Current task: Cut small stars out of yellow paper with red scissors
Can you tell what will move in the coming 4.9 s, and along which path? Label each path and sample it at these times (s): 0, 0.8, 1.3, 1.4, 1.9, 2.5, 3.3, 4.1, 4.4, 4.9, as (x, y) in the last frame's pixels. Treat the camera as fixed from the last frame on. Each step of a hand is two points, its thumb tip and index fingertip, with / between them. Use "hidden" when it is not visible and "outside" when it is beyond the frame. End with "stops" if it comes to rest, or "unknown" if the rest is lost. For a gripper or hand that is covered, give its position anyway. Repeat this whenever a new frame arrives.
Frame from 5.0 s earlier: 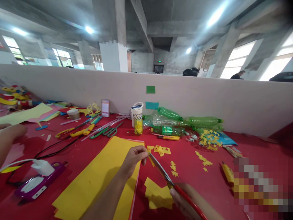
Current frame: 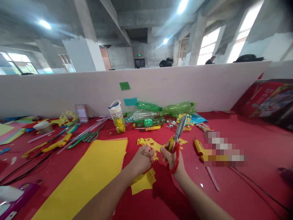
red-handled scissors: (175, 144) (166, 150) (151, 163) (149, 166) (148, 166) stops
yellow paper strip with star cutouts: (155, 145) (144, 155) (124, 143) (121, 142) (126, 145) (125, 145) (120, 145) (120, 145) (124, 145) (124, 145)
left hand: (153, 157)/(154, 159) (145, 157)/(144, 161) (125, 144)/(128, 149) (122, 143)/(125, 149) (129, 146)/(131, 154) (127, 146)/(130, 151) (125, 146)/(126, 152) (125, 146)/(125, 152) (126, 146)/(127, 154) (128, 146)/(128, 155)
right hand: (161, 147)/(166, 147) (151, 157)/(156, 157) (146, 173)/(154, 173) (146, 178)/(155, 179) (142, 175)/(152, 180) (139, 170)/(149, 180) (141, 169)/(150, 180) (139, 172)/(151, 180) (142, 168)/(150, 181) (143, 170)/(148, 183)

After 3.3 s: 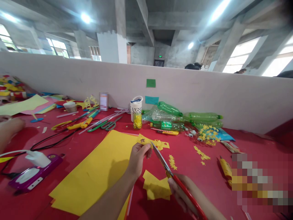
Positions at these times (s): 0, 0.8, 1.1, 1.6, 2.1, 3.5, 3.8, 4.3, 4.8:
yellow paper strip with star cutouts: (146, 142) (145, 142) (150, 143) (150, 144) (150, 143) (144, 137) (144, 137) (146, 135) (148, 136)

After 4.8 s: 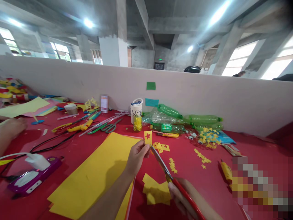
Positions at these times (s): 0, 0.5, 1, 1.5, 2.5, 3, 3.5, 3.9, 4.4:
left hand: (149, 145)/(148, 152) (149, 145)/(146, 153) (148, 145)/(146, 152) (148, 145)/(146, 152) (150, 147)/(151, 157) (151, 148)/(151, 157) (150, 147)/(150, 156) (148, 145)/(147, 151) (148, 146)/(148, 154)

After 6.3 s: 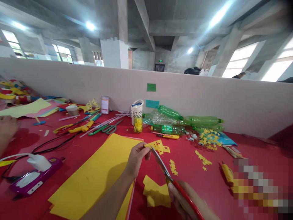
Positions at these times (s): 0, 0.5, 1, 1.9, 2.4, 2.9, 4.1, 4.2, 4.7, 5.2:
yellow paper strip with star cutouts: (155, 145) (154, 145) (154, 146) (154, 142) (154, 142) (154, 142) (149, 140) (150, 140) stops
left hand: (149, 147)/(149, 153) (149, 147)/(149, 152) (148, 148)/(149, 153) (152, 150)/(151, 159) (153, 151)/(151, 160) (153, 151)/(151, 160) (149, 146)/(149, 152) (148, 146)/(148, 150) (149, 147)/(148, 153) (149, 147)/(148, 153)

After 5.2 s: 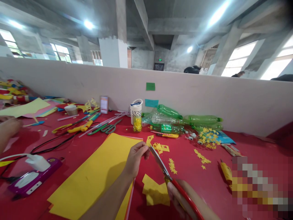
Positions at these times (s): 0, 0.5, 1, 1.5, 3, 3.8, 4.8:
yellow paper strip with star cutouts: (150, 141) (150, 141) (150, 141) (148, 143) (154, 146) (153, 140) (155, 145)

